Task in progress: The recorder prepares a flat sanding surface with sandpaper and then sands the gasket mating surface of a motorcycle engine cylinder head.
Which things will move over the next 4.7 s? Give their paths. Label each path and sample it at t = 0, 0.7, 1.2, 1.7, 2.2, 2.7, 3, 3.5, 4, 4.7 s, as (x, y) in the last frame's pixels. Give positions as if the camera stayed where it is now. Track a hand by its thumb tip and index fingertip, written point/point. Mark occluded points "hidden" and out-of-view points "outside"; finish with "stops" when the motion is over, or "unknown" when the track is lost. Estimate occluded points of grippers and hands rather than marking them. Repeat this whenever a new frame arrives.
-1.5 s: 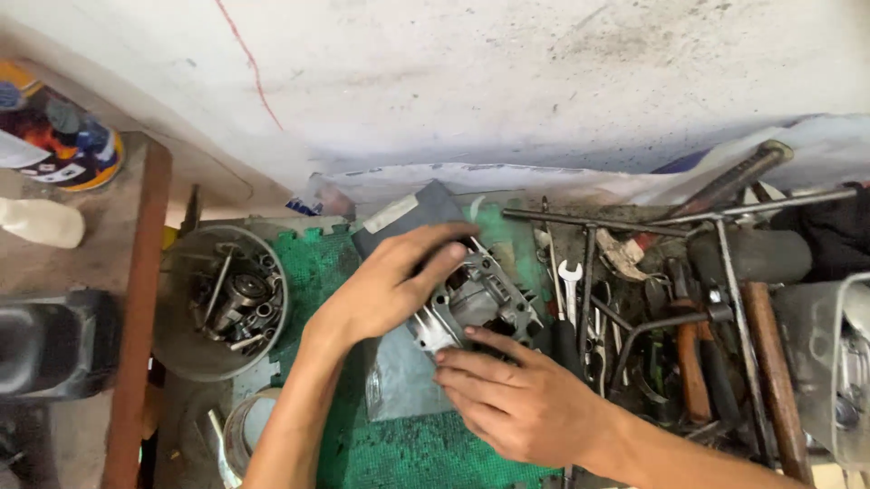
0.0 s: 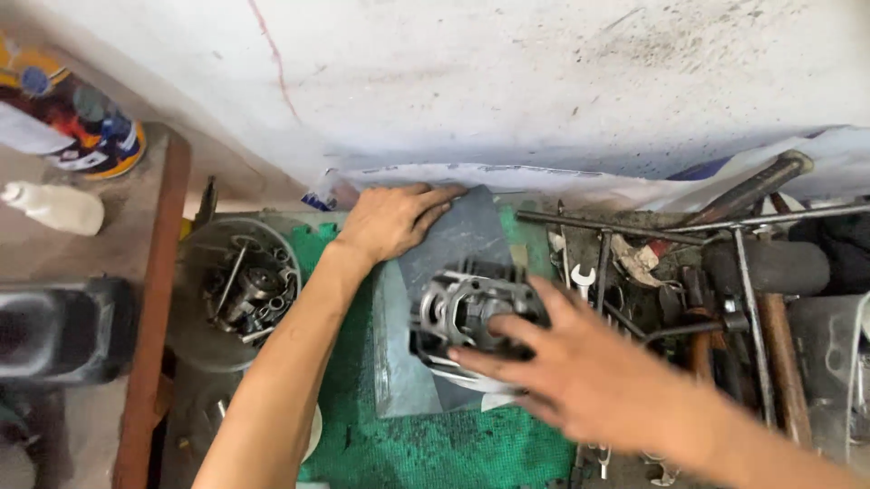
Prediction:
metal engine cylinder head: (476, 323) (491, 294) (468, 281) (459, 302) (473, 289) (463, 299) (476, 295) (467, 298) (466, 297) (484, 297)
dark grey sandpaper sheet: (465, 278) (449, 298) (454, 294) (459, 296) (451, 297) (459, 297) (450, 296) (459, 299) (453, 297) (451, 298)
right hand: (511, 396)/(460, 334) (484, 362)/(490, 286) (446, 367)/(420, 288) (522, 363)/(449, 340) (428, 345)/(457, 265) (531, 349)/(443, 338) (434, 381)/(449, 294) (553, 335)/(453, 323) (445, 384)/(430, 274) (476, 361)/(482, 276)

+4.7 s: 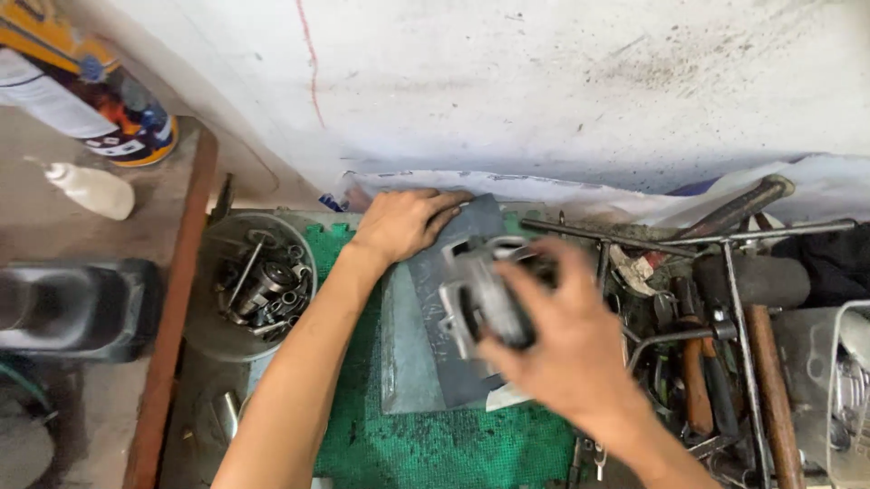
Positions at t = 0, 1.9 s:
metal engine cylinder head: (496, 296) (505, 431)
right hand: (487, 358)/(494, 277) (515, 412)/(504, 375)

